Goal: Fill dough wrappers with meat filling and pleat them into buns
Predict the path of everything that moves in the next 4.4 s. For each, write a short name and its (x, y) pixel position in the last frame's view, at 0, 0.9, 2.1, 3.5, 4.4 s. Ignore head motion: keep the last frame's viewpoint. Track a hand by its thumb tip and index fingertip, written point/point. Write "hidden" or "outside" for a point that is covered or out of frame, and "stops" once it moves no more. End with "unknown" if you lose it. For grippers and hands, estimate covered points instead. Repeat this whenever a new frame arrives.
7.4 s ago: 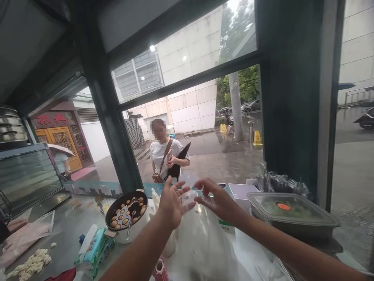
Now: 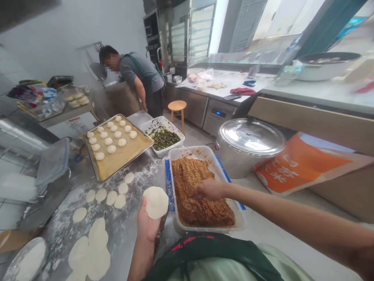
metal filling spatula: (193, 195) (183, 196) (197, 178) (211, 176) hidden
round dough wrapper (meat bun): (155, 202) (177, 193) (167, 195) (172, 193) (171, 195)
left hand: (146, 196)/(153, 189) (164, 185)/(171, 181) (158, 190)/(163, 185) (160, 187)/(167, 182) (161, 189)/(167, 183)
right hand: (201, 196)/(200, 198) (211, 197)/(195, 193) (201, 180)/(202, 181) (223, 183)/(214, 181) unknown

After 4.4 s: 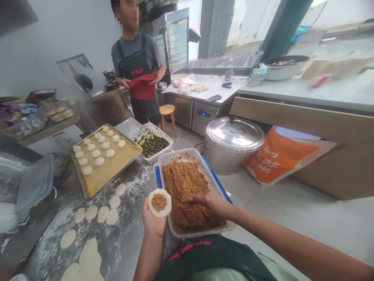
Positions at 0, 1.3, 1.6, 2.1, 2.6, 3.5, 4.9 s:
metal filling spatula: hidden (191, 197) (214, 209) hidden hidden (217, 216) hidden
round dough wrapper (meat bun): (160, 203) (170, 201) (178, 204) (190, 213) (190, 214) (181, 207) (176, 201)
left hand: (150, 198)/(155, 191) (159, 191)/(167, 186) (173, 195)/(175, 190) (189, 205)/(189, 197) (187, 207)/(190, 202) (183, 200)/(183, 197) (179, 201)/(182, 191)

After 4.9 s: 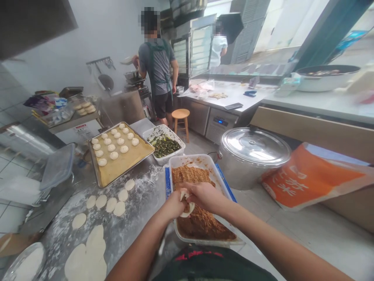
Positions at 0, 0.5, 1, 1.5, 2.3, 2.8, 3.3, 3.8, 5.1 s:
round dough wrapper (meat bun): (186, 204) (184, 195) (187, 199) (186, 196) (188, 197) (183, 198) stops
left hand: (189, 204)/(193, 195) (189, 196)/(187, 187) (192, 199)/(192, 193) (189, 194)/(191, 188) (187, 190)/(190, 187) (175, 184)/(186, 191) (174, 184)/(186, 189) (170, 182)/(186, 191) (168, 182)/(184, 187)

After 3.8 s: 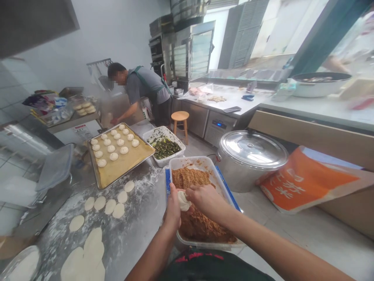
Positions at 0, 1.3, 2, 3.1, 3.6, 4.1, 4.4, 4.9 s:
round dough wrapper (meat bun): (183, 201) (183, 198) (181, 200) (181, 203) (185, 209) (186, 213) (185, 218) (176, 217)
left hand: (172, 184)/(187, 192) (170, 184)/(185, 188) (168, 185)/(180, 187) (169, 187)/(185, 194) (174, 187)/(188, 197) (174, 190)/(192, 206) (171, 194)/(188, 209) (160, 197)/(180, 206)
right hand: (192, 199)/(192, 200) (189, 192)/(188, 193) (190, 195)/(189, 199) (189, 199)/(189, 201) (192, 207)/(192, 208) (192, 206)/(192, 207) (189, 209)/(191, 212) (181, 210)/(184, 214)

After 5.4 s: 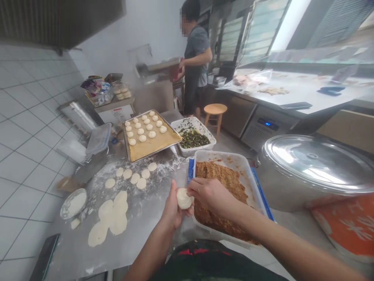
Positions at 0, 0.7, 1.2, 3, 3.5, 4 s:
round dough wrapper (meat bun): (183, 198) (174, 188) (172, 187) (165, 173) (164, 170) (163, 168)
left hand: (173, 181)/(190, 193) (162, 177)/(178, 180) (159, 175)/(176, 178) (145, 192)/(155, 192) (106, 194)/(107, 195) (113, 197)/(112, 197)
right hand: (190, 190)/(193, 194) (179, 180)/(179, 185) (177, 181)/(180, 185) (166, 176)/(163, 170) unknown

